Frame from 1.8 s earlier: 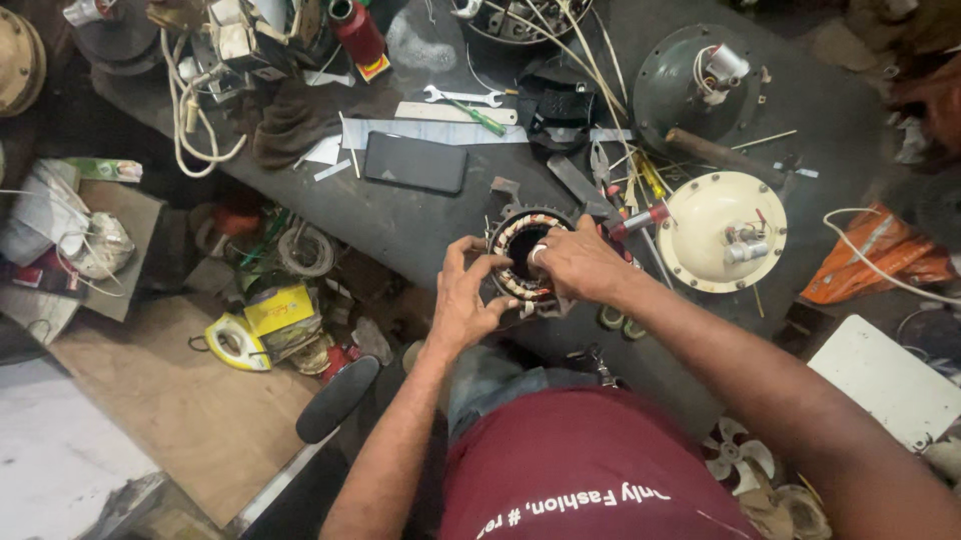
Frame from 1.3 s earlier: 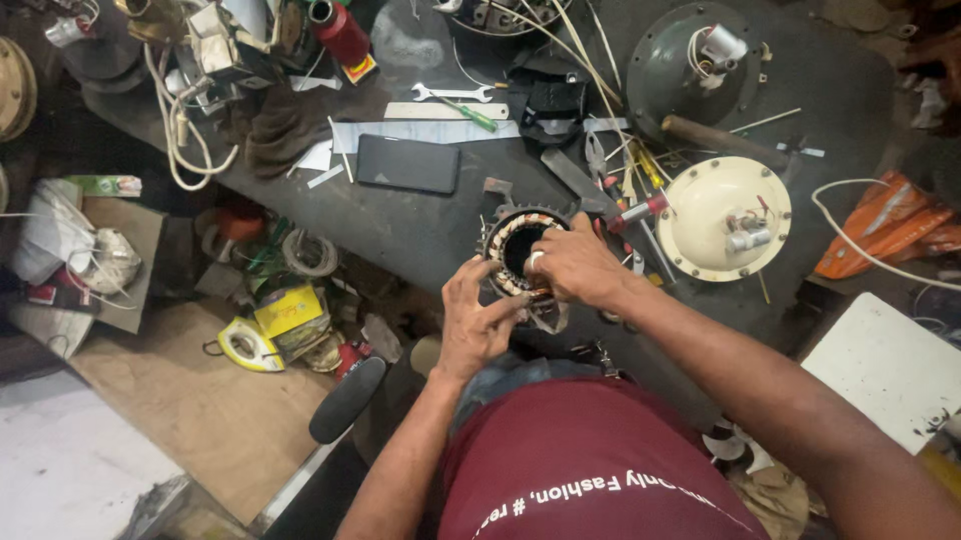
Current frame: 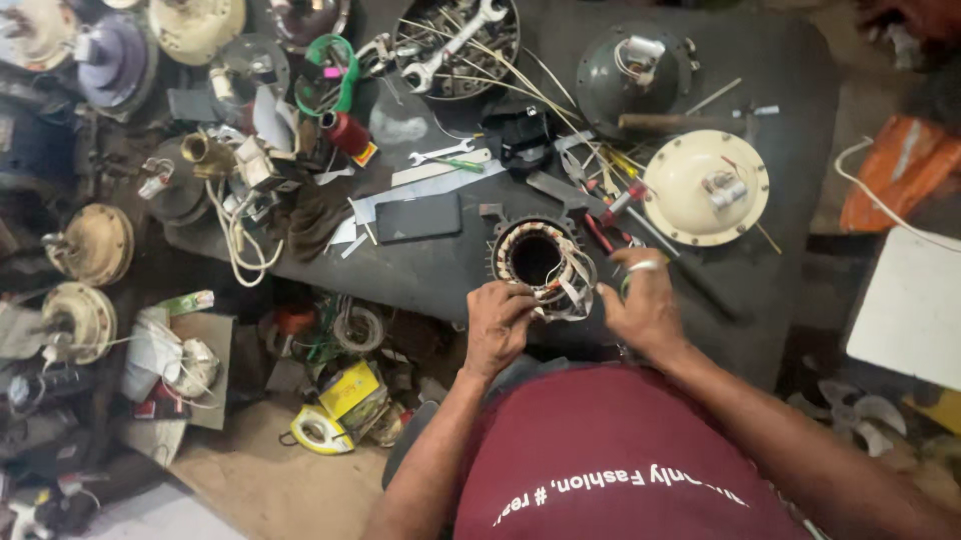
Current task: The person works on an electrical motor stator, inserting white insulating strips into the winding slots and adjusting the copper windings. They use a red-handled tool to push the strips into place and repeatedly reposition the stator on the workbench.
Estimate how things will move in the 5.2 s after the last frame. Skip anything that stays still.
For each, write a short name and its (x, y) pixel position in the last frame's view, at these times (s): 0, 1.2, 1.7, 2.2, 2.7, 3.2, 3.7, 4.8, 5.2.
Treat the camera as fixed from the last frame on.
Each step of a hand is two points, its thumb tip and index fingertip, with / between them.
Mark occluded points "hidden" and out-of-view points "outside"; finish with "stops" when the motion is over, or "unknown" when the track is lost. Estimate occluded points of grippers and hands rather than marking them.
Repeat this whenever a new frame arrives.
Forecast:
white cloth tape strip: (568, 293) (568, 286) (567, 290) (560, 315) (583, 302) (541, 285) (540, 289) (573, 306) (590, 310)
left hand: (532, 316)/(534, 308) (540, 286)/(538, 284) (534, 280)/(532, 284) (534, 277)/(538, 282) (523, 280)/(521, 249) (532, 287)/(525, 240) (517, 293)/(513, 268) (543, 303)/(535, 280) (544, 312)/(538, 288)
right hand: (595, 296)/(610, 269) (555, 318)/(547, 310) (545, 322)/(557, 295) (576, 317)/(588, 303) (626, 330)/(615, 321) (549, 308)/(541, 264) (577, 286)/(553, 280) (581, 308)/(585, 324) (629, 304)/(620, 306)

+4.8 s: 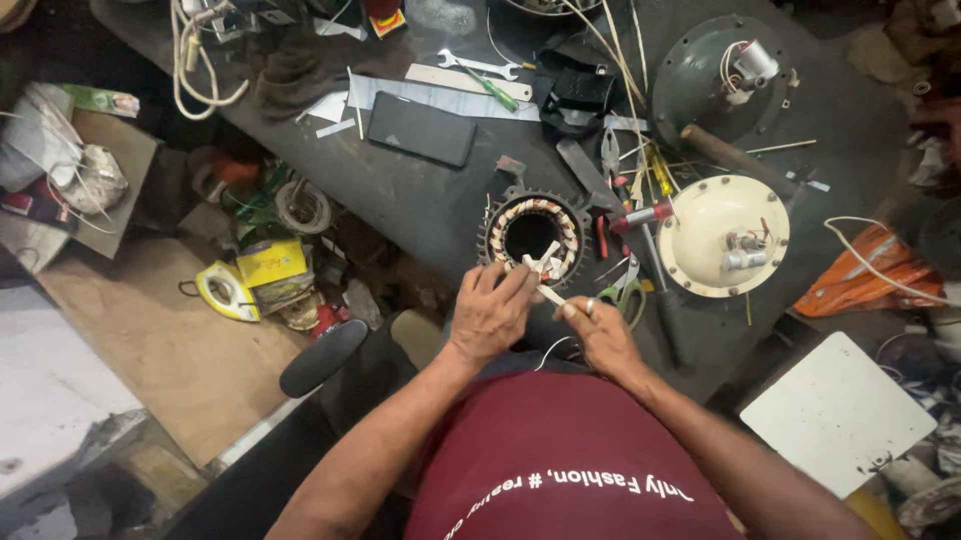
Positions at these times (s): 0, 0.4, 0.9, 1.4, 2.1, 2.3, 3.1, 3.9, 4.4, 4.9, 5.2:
white cloth tape strip: (553, 295) (568, 306) (561, 317) (568, 310) (566, 311) (566, 314) (583, 291) (567, 307) stops
left hand: (531, 297)/(534, 271) (527, 303)/(532, 278) (533, 301)/(529, 274) (542, 268)/(542, 266) (561, 264)/(559, 263) (585, 261)/(584, 257) (569, 277)/(582, 262) (140, 212)/(89, 153) (526, 279)/(524, 273) (522, 274)/(526, 269) (477, 267)/(484, 258)
right hand: (563, 309)/(559, 324) (616, 336)/(605, 331) (576, 324)/(584, 335) (590, 317)/(591, 315) (586, 325)/(588, 324) (587, 327)/(591, 323) (580, 300)/(565, 264) (593, 288)/(584, 282) (584, 292)/(575, 278) (577, 337)/(557, 314) (562, 319)/(552, 310)

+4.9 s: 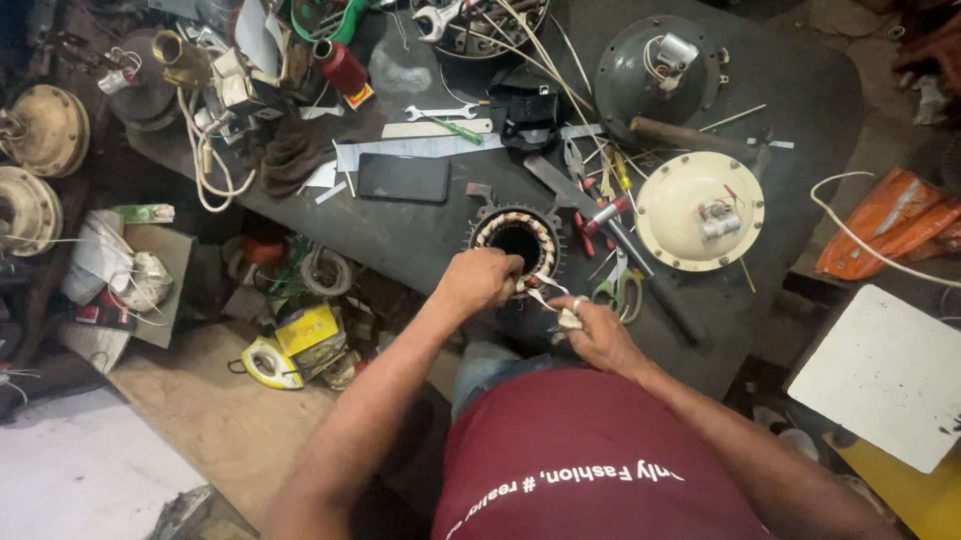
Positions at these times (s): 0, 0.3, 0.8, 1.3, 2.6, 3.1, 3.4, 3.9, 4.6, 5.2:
motor stator with copper windings: (515, 251) (515, 250) (515, 250) (512, 250) (517, 252) (517, 252) (510, 252) (496, 235) (499, 257) (500, 250)
white cloth tape strip: (553, 301) (559, 299) (561, 295) (556, 288) (565, 297) (561, 297) (540, 305) (503, 299) (518, 347) (490, 307)
red-headed mallet: (638, 255) (638, 255) (638, 255) (638, 255) (638, 255) (638, 255) (638, 255) (638, 255) (621, 250) (552, 296)
left hand: (510, 276)/(514, 272) (465, 276)/(470, 267) (295, 328)/(283, 311) (515, 292)/(519, 287) (440, 217)/(449, 210) (488, 264)/(441, 239) (489, 252)/(477, 214) (465, 228)/(435, 205) (493, 311)/(493, 311) (506, 307)/(490, 327)
right hand: (575, 324)/(553, 307) (560, 312)/(549, 305) (581, 296)/(567, 296) (584, 290)/(568, 290) (592, 307)/(577, 305) (584, 310)/(573, 312) (560, 316)/(547, 316) (518, 329)/(510, 331) (631, 264)/(632, 242) (575, 313)/(527, 281)

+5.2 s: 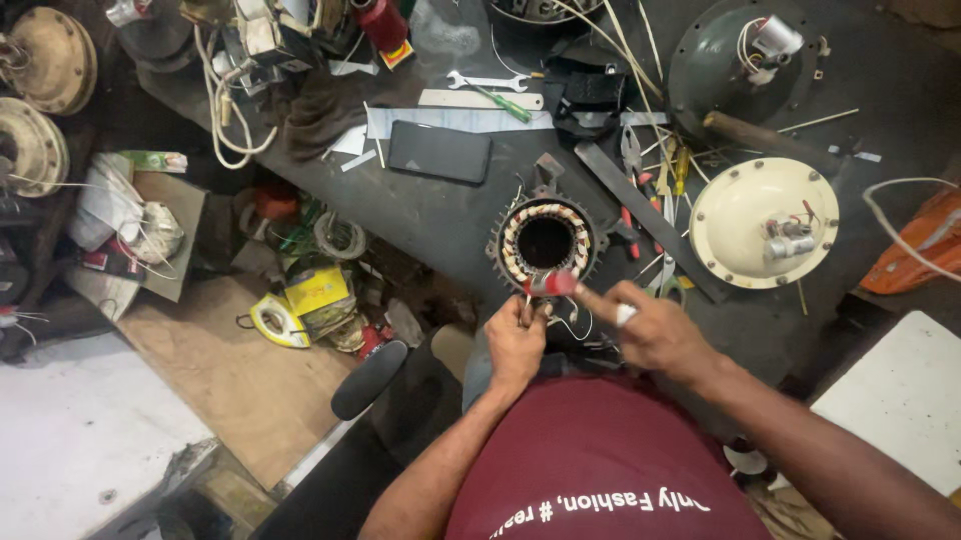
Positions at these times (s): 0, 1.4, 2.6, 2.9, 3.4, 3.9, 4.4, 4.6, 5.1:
white cloth tape strip: (532, 307) (545, 291) (522, 340) (429, 217) (498, 168) stops
red-headed mallet: (607, 307) (604, 252) (671, 314) (655, 302) (676, 294) stops
long flat metal file: (649, 219) (649, 219) (649, 219) (649, 219) (651, 176) (645, 155) (605, 312) (605, 334) (601, 247)
left hand: (546, 307)/(527, 327) (545, 305)/(530, 316) (512, 315)/(511, 312) (528, 264)/(534, 255) (547, 258)/(551, 244) stops
right hand: (628, 327)/(581, 290) (595, 280)/(572, 247) (665, 318)/(648, 290) (658, 316)/(646, 280) (655, 207)/(667, 184) (632, 161)/(650, 151) (610, 325)/(592, 351) (601, 321)/(579, 352) (578, 232)/(568, 259)

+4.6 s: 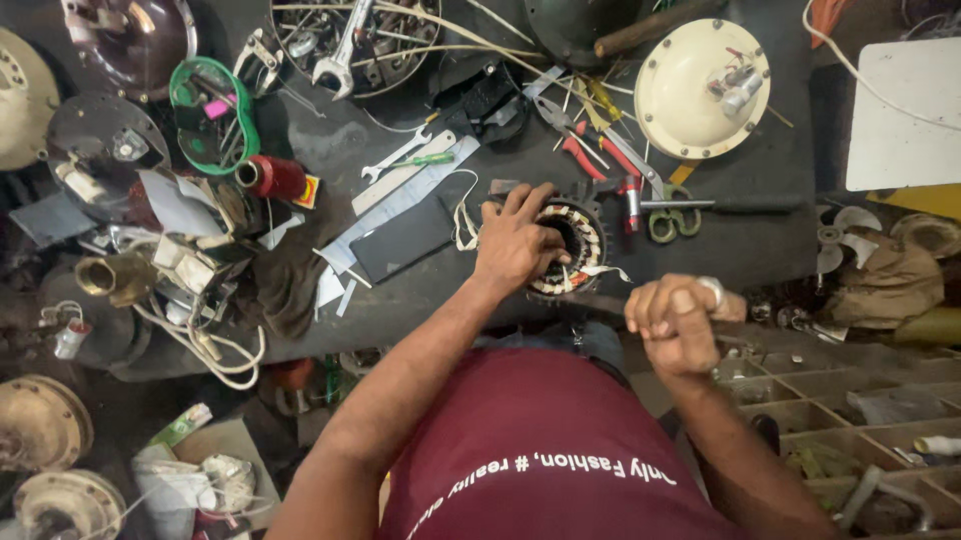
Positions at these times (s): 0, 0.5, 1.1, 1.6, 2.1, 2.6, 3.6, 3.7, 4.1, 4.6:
white cloth tape strip: (464, 222) (464, 222) (464, 222) (464, 222) (494, 248) (628, 311) (619, 303) (619, 303) (618, 311) (611, 313)
long flat metal file: (721, 327) (642, 244) (693, 256) (668, 189) (730, 131) (627, 151) stops
left hand: (565, 264)/(560, 248) (563, 261)/(559, 247) (566, 256)/(562, 242) (564, 258)/(560, 243) (561, 293)/(555, 289) (663, 340)/(654, 331) (583, 298)/(594, 298) (578, 301)/(589, 299) (596, 304)/(604, 301) (597, 310)/(563, 306)
right hand: (677, 297)/(675, 334) (590, 232)/(600, 261) (625, 244)/(648, 276) (605, 216)/(613, 251) (683, 174)/(697, 191) (622, 300)/(609, 295) (627, 301)/(631, 304) (627, 295)/(630, 300) (625, 312)/(628, 310) (625, 312)/(629, 314)

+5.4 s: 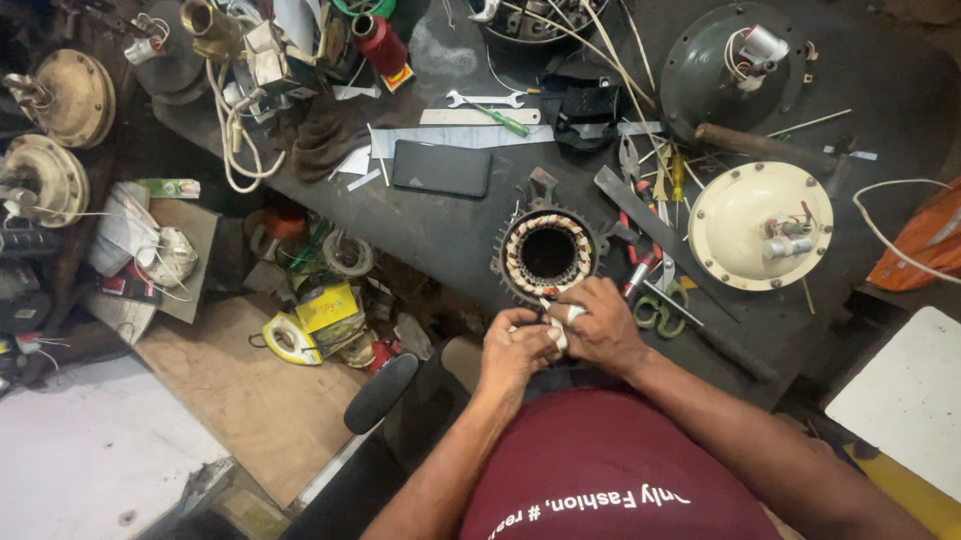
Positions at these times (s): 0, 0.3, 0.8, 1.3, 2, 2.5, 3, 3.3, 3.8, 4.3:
motor stator with copper windings: (548, 253) (550, 255) (553, 255) (557, 254) (583, 284) (544, 301) stops
white cloth tape strip: (557, 322) (561, 308) (566, 312) (645, 330) (645, 392) (701, 424) (658, 422) (726, 373) (719, 382) (658, 383)
left hand: (553, 330)/(534, 315) (553, 309)/(554, 280) (554, 286)/(560, 286) (559, 287)/(563, 285) (570, 304)/(563, 303) (573, 341)/(565, 336) (632, 406)/(657, 398) (603, 434)/(628, 402) (323, 346)/(303, 339) (446, 362)/(446, 333)
right hand: (560, 333)/(554, 316) (579, 289)/(567, 276) (571, 362)/(581, 324) (709, 365)/(702, 355) (771, 396)/(742, 382) (936, 451)/(880, 477) (876, 434)/(834, 466) (902, 371)/(906, 393) (816, 386)/(823, 397) (763, 358)/(781, 367)

